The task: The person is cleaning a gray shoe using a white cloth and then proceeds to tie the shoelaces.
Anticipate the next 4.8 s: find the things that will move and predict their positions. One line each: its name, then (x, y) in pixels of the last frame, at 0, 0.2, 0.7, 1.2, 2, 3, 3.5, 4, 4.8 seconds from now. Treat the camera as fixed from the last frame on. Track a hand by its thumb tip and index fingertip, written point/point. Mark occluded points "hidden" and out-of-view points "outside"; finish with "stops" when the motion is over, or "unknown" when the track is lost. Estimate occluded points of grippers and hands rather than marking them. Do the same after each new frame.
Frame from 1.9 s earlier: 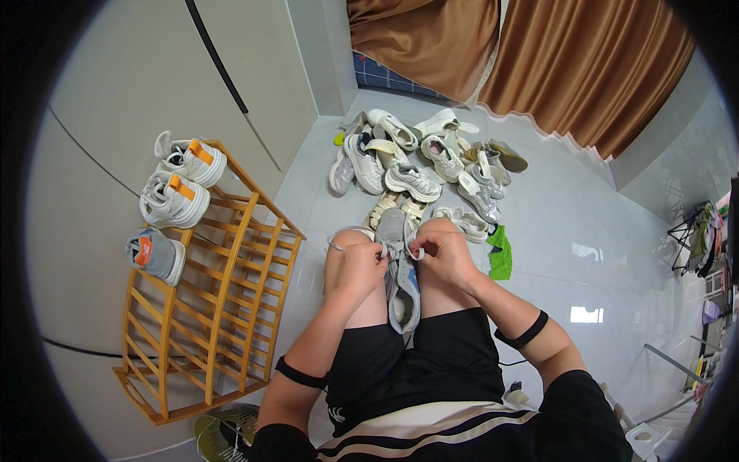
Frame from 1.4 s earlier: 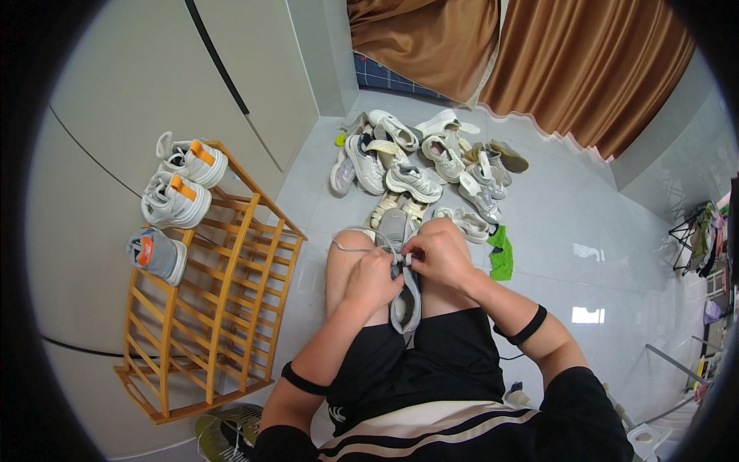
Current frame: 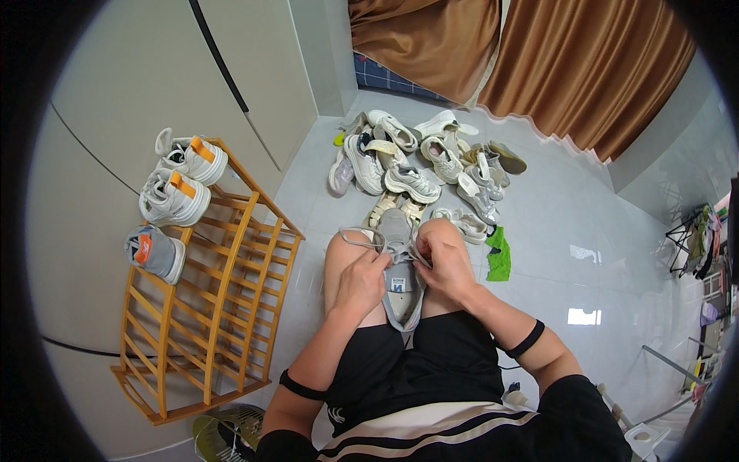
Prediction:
left hand: (379, 269)/(387, 261) (380, 270)/(389, 260) (385, 264)/(385, 263) (387, 264)/(384, 259) (307, 240)/(306, 237) (293, 256)/(303, 282) (393, 275)/(379, 273) (378, 283)/(363, 296) (346, 243)/(352, 245)
right hand: (420, 264)/(418, 242) (421, 265)/(414, 256) (417, 265)/(415, 260) (413, 259)/(415, 253) (428, 240)/(434, 231) (408, 262)/(431, 251) (408, 289)/(426, 288) (430, 251)/(436, 252) (460, 216)/(473, 202)

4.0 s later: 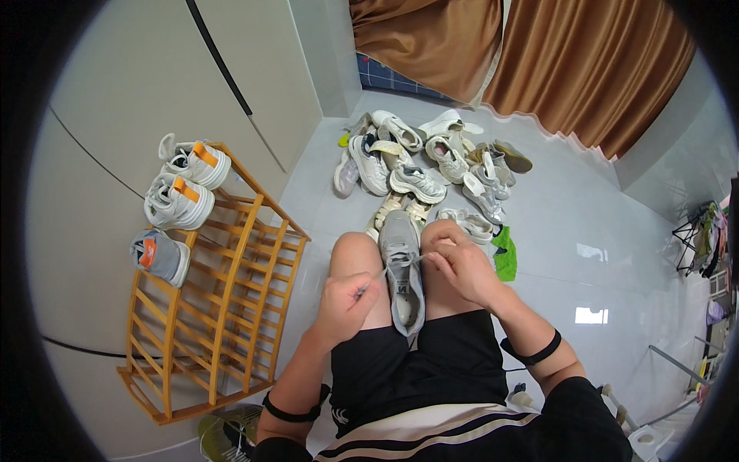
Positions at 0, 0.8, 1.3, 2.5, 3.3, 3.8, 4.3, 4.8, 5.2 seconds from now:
left hand: (378, 286)/(364, 299) (344, 248)/(351, 249) (404, 253)/(396, 256) (372, 219)/(400, 203) (263, 276)/(271, 272) (170, 261)/(180, 266) (312, 252)/(327, 253) (379, 254)/(387, 258) (388, 275)/(388, 272)
right hand: (431, 253)/(437, 254) (460, 218)/(472, 203) (414, 221)/(392, 202) (410, 245)/(409, 248) (579, 143)/(568, 154) (581, 149)/(570, 154) (506, 165)/(503, 181) (420, 237)/(419, 252) (427, 264)/(412, 258)

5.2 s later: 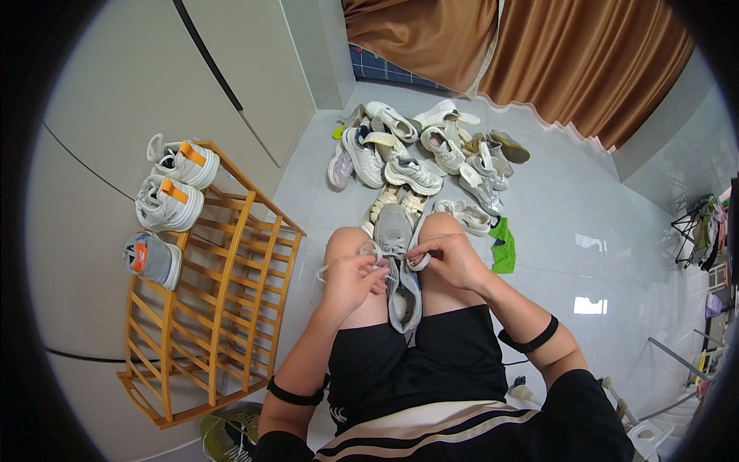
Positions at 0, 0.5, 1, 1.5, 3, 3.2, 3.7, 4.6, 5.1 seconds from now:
left hand: (385, 270)/(386, 266) (381, 262)/(377, 257) (382, 265)/(379, 260) (387, 265)/(385, 259) (384, 273)/(380, 257) (382, 274)/(378, 261) (380, 276)/(369, 262) (379, 275)/(372, 257) (380, 278)/(370, 263)
right hand: (425, 258)/(410, 252) (466, 228)/(465, 225) (417, 261)/(413, 257) (418, 258)/(421, 251) (398, 287)/(402, 271) (408, 276)/(405, 257) (422, 277)/(408, 268) (404, 276)/(400, 271) (401, 275)/(402, 273)

